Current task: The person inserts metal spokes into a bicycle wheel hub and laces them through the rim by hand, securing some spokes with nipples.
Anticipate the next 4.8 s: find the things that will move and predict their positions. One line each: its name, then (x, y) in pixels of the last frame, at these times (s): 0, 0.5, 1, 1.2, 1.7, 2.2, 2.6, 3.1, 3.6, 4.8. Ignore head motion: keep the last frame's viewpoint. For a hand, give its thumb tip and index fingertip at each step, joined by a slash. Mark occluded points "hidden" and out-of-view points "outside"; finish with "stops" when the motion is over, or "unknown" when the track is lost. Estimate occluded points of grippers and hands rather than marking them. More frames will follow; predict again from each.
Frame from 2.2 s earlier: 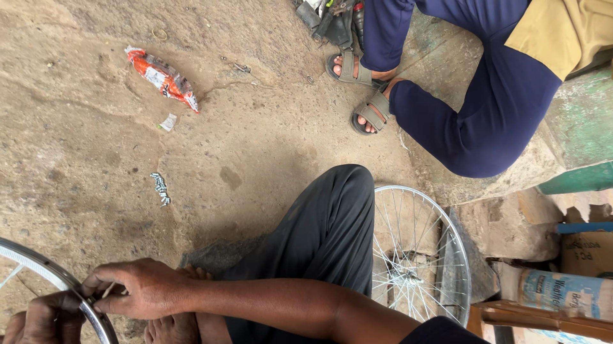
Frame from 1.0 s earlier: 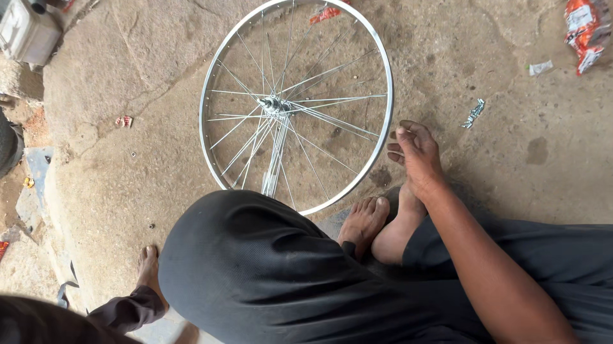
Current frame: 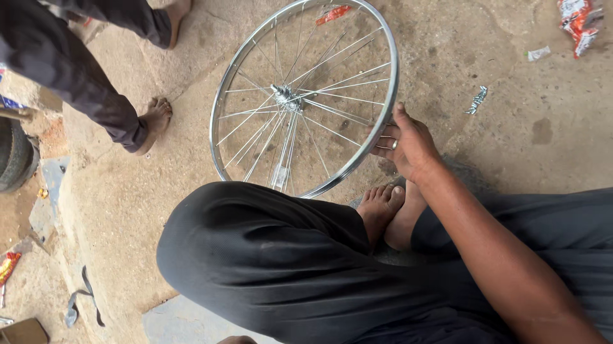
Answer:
silver spoked bicycle wheel: (303, 99) (300, 93) (291, 94) (287, 102) (295, 103) (295, 107) (295, 105) (292, 102) (238, 41) (296, 101)
left hand: (280, 177)/(269, 158) (260, 178)/(244, 156) (281, 187)/(263, 166) (298, 191)/(280, 171) (291, 165)/(266, 150) (305, 143)/(302, 142) (300, 141)/(302, 138) (293, 137)/(272, 124) (220, 54)/(206, 53) (285, 118)/(275, 113)
right hand: (402, 104)/(382, 118) (386, 101)/(373, 111) (370, 125)/(360, 117) (351, 139)/(347, 130) (326, 146)/(317, 148) (315, 133)/(320, 125) (303, 135)/(315, 109) (297, 105)/(289, 94) (263, 77)/(264, 67) (327, 120)/(314, 84)

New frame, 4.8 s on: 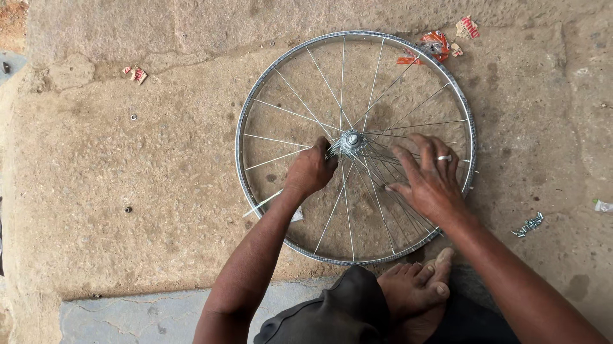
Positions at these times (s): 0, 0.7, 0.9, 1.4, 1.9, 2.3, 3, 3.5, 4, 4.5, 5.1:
left hand: (336, 160)/(326, 148) (356, 181)/(338, 172) (355, 179)/(346, 179) (354, 174)/(352, 178) (371, 188)/(363, 191) (368, 191)/(364, 194) (366, 188)/(365, 195) (366, 174)/(364, 169) (350, 199)/(343, 204) (360, 210)/(334, 184) (366, 192)/(375, 177)
right hand: (392, 191)/(396, 148) (378, 183)/(388, 169) (372, 187)/(384, 183) (372, 172)/(370, 173) (373, 195)/(372, 191) (375, 198)/(372, 195) (399, 182)/(395, 184) (392, 189)/(397, 177) (400, 199)/(408, 185) (397, 199)/(414, 170) (439, 225)/(468, 220)

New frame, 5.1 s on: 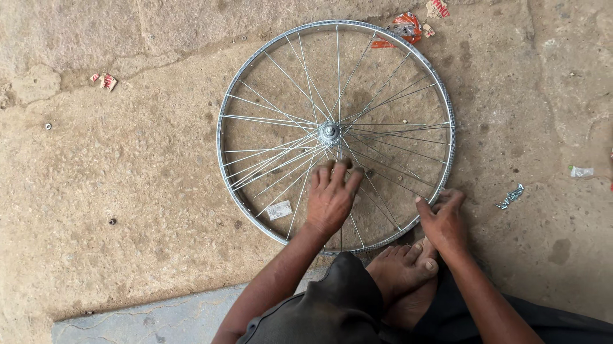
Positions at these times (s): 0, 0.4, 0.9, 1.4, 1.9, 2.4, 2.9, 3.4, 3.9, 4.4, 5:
silver spoked bicycle wheel: (335, 136) (335, 147) (328, 157) stops
small metal spoke nipple: hidden hidden hidden hidden (471, 195) (447, 220) (445, 222) hidden hidden hidden hidden
left hand: (344, 179)/(351, 162) (381, 169)/(369, 162) (386, 163)/(368, 161) (419, 180)/(413, 168) (412, 192)/(410, 186) (414, 210)/(398, 195) (425, 223)/(435, 216) (437, 225)/(442, 213) (438, 223)/(443, 211) (434, 222)/(446, 214) (401, 191)/(401, 174)
right hand: (419, 203)/(447, 195) (447, 190)/(464, 158) (522, 186)/(531, 179) (516, 195)/(524, 194) (470, 196)/(470, 189) (449, 221)/(450, 215) (445, 224)/(447, 218) (440, 222)/(444, 217) (451, 224)/(452, 221) (499, 214)/(504, 210) (452, 193)/(445, 194)

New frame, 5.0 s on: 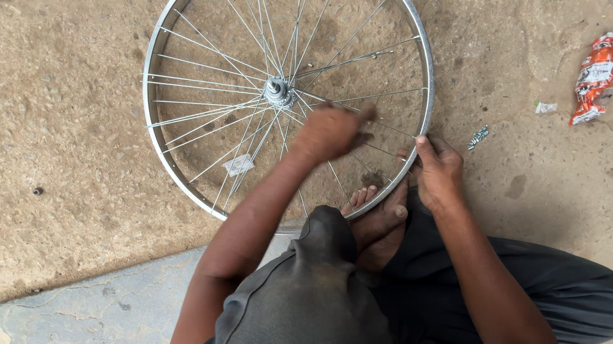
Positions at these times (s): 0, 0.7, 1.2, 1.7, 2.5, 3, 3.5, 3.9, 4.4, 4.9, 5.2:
silver spoked bicycle wheel: (287, 97) (296, 103) (294, 105) (293, 105) (287, 106) (288, 106) (290, 107) (292, 105) (293, 110) (288, 101) (290, 98)
small metal spoke nipple: hidden (445, 142) (432, 156) hidden hidden hidden hidden hidden hidden hidden hidden
left hand: (371, 138)/(370, 118) (406, 142)/(400, 128) (416, 156)/(416, 148) (415, 154)/(415, 148) (414, 152)/(428, 144) (417, 155)/(426, 149) (418, 155)/(424, 151) (417, 155)/(429, 145) (319, 102)/(309, 70) (289, 37)/(269, 31) (252, 56)/(230, 40)
right hand: (424, 136)/(416, 137) (450, 142)/(447, 135) (432, 156)/(434, 150) (428, 158)/(430, 149) (457, 150)/(466, 145) (470, 155)/(480, 140) (485, 137)/(492, 128) (476, 128)/(484, 123) (425, 144)/(427, 138) (405, 81)/(409, 79) (399, 85)/(403, 82)

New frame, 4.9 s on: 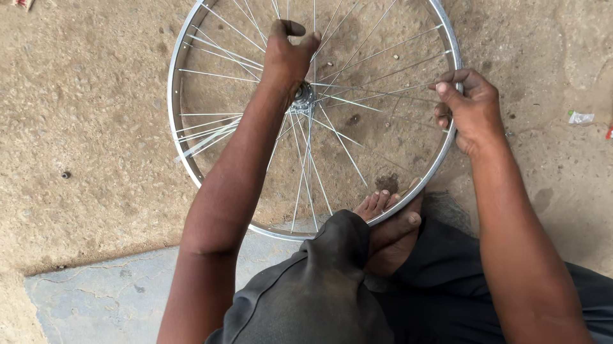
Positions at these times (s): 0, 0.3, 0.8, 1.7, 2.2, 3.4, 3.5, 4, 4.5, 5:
left hand: (319, 35)/(299, 28) (280, 54)/(260, 37) (323, 129)/(319, 132) (312, 122)/(322, 135) (278, 124)/(278, 109) (263, 133)/(255, 134) (295, 146)/(277, 137) (353, 165)/(328, 144) (386, 146)/(367, 120) (417, 154)/(409, 139)
right hand: (438, 85)/(442, 82) (431, 89)/(436, 87) (336, 125)/(333, 125) (333, 108)/(331, 109) (385, 134)/(383, 135) (372, 171)/(366, 169) (369, 174)/(364, 173) (377, 194)/(376, 192) (395, 181)/(396, 178) (461, 154)/(461, 147)

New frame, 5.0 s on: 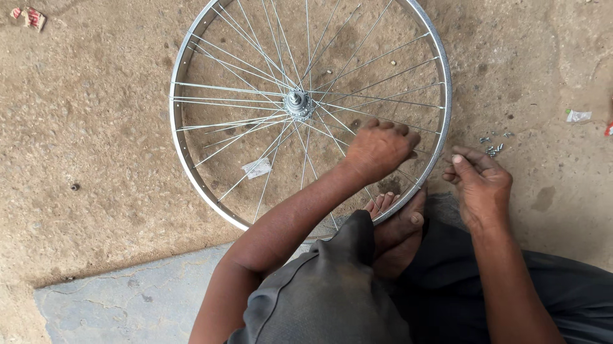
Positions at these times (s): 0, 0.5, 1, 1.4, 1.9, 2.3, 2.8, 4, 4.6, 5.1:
small metal spoke nipple: (450, 159) (438, 161) (440, 163) hidden hidden hidden hidden hidden hidden hidden
left hand: (413, 158)/(404, 143) (408, 165)/(424, 152) (416, 167)/(427, 153) (413, 168)/(426, 153) (417, 169)/(417, 152) (417, 166)/(416, 152) (417, 167)/(419, 152) (405, 156)/(398, 145) (391, 151)/(387, 140) (383, 147)/(378, 136)
right hand: (456, 156)/(456, 150) (434, 164)/(436, 157) (437, 164)/(440, 158) (438, 164)/(440, 159) (437, 164)/(455, 147) (439, 162)/(460, 140) (441, 163)/(455, 144) (437, 162)/(440, 155) stops

